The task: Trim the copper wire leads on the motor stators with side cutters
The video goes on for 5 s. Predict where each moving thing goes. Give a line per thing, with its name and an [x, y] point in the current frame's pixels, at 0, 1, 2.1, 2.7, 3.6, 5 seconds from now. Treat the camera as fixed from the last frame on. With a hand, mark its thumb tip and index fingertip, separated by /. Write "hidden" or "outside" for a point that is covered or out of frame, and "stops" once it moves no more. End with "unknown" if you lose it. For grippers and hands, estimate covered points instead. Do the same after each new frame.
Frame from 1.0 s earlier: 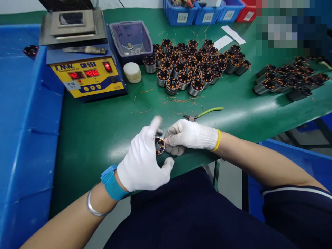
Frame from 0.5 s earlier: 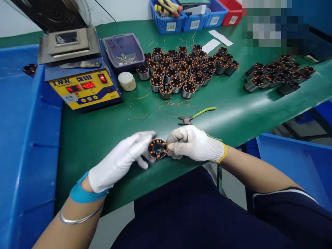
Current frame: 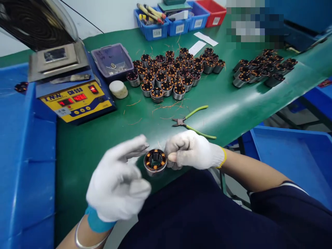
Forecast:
green-handled side cutters: [185, 122] [185, 122] [185, 122] [180, 118] [149, 144] [194, 114]
copper-wound motor stator: [155, 162] [158, 168] [137, 145] [131, 143] [133, 140] [243, 76]
left hand: [151, 168]/[142, 175] [155, 165]/[154, 157] [150, 149]/[139, 136] [138, 140]/[140, 142] [139, 137]/[141, 140] [124, 123]/[122, 124]
right hand: [166, 160]/[171, 161] [165, 158]/[173, 158] [203, 132]/[198, 107] [193, 123]/[191, 111] [160, 161]/[150, 148] [228, 80]/[242, 63]

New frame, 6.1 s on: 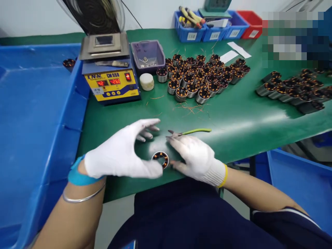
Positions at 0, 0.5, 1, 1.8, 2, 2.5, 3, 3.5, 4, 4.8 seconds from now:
copper-wound motor stator: [160, 161] [169, 146] [169, 143] [169, 144] [169, 144] [168, 143] [168, 144] [165, 143] [165, 145] [170, 144]
left hand: [159, 162]/[159, 122] [172, 162]/[163, 114] [170, 149]/[169, 116] [173, 149]/[165, 115] [176, 150]/[162, 113] [174, 149]/[161, 113] [173, 150]/[164, 115] [167, 148]/[167, 119] [176, 148]/[173, 131] [170, 144]/[173, 145]
right hand: [172, 159]/[167, 137] [180, 159]/[183, 143] [170, 150]/[175, 141] [184, 143]/[185, 143] [180, 142]/[179, 135] [178, 135]/[179, 128] [185, 144]/[184, 145] [173, 148]/[169, 137] [174, 145]/[171, 144] [184, 142]/[181, 123]

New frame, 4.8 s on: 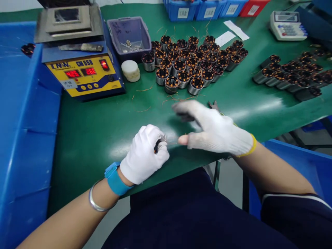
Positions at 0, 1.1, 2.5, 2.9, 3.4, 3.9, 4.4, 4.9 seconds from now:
green-handled side cutters: [214, 109] [214, 109] [214, 109] [214, 109] [214, 109] [214, 109] [218, 111] [172, 146]
copper-wound motor stator: [159, 144] [162, 153] [166, 158] [159, 163] [160, 150] [150, 139] [147, 136] [148, 135]
left hand: [160, 143]/[163, 144] [167, 147]/[165, 138] [176, 161]/[172, 157] [174, 164]/[176, 154] [169, 157]/[167, 137] [162, 143]/[154, 130] [150, 136]/[150, 131] [152, 131]/[153, 133]
right hand: [174, 141]/[171, 119] [171, 155]/[174, 160] [177, 158]/[181, 165] [173, 162]/[177, 166] [174, 150]/[167, 142] [205, 132]/[222, 106] [224, 123]/[226, 105] [185, 174]/[168, 146]

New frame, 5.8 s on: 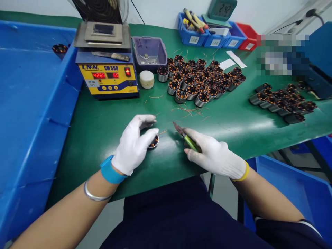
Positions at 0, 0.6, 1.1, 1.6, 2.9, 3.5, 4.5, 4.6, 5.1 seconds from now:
green-handled side cutters: [185, 136] [187, 129] [189, 123] stops
copper-wound motor stator: [153, 141] [176, 126] [267, 109] stops
copper-wound motor stator: [202, 99] [202, 99] [202, 99] [179, 142] [168, 151] [167, 150] [167, 151] [166, 150] [163, 150]
left hand: [156, 129]/[154, 120] [146, 113]/[141, 107] [157, 119]/[149, 112] [174, 164]/[169, 125] [173, 155]/[169, 121] [171, 157]/[166, 118] [169, 159]/[170, 120] [169, 158]/[170, 121] [172, 160]/[170, 126]
right hand: [187, 151]/[181, 130] [179, 127]/[178, 116] [217, 107]/[226, 96] [176, 147]/[176, 131] [173, 140]/[171, 141] [181, 142]/[183, 143] [186, 148]/[187, 151] [187, 151]/[189, 148] [173, 152]/[171, 150]

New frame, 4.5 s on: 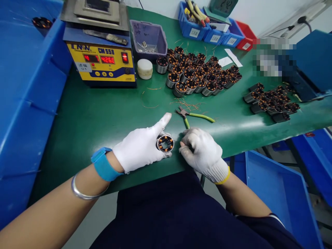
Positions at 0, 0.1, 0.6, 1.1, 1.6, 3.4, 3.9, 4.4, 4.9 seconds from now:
copper-wound motor stator: [164, 144] [164, 143] [162, 143] [168, 146] [173, 145] [184, 152] [185, 157] [178, 169] [169, 148]
left hand: [167, 152]/[168, 113] [167, 151]/[168, 113] [170, 152]/[169, 119] [171, 145]/[172, 143] [168, 145]/[172, 144] unknown
right hand: [183, 141]/[184, 144] [185, 144]/[186, 141] [171, 145]/[168, 144] [182, 147]/[181, 151] [170, 149]/[176, 151] [189, 157]/[191, 161] [190, 156]/[189, 160] [182, 161]/[185, 164] [181, 149]/[175, 141]

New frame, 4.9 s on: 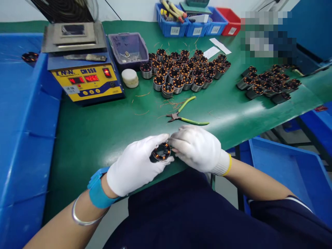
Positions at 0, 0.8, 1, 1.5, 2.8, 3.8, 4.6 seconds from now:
green-handled side cutters: [177, 116] [177, 116] [180, 115] [188, 113] hidden [168, 131] [168, 131]
copper-wound motor stator: [161, 152] [140, 138] [140, 135] [142, 133] [137, 140] hidden hidden
copper-wound motor stator: hidden hidden hidden hidden hidden [210, 77] [164, 150]
left hand: [168, 156]/[168, 137] [144, 141]/[145, 130] [147, 134]/[147, 131] [147, 130]/[148, 132] [122, 105]/[121, 104] [146, 117]/[139, 113] [169, 158]/[167, 130]
right hand: [174, 151]/[168, 143] [190, 138]/[187, 107] [194, 127]/[194, 117] [184, 134]/[174, 115] [139, 141]/[135, 128] [205, 82]/[223, 67] [178, 161]/[179, 143]

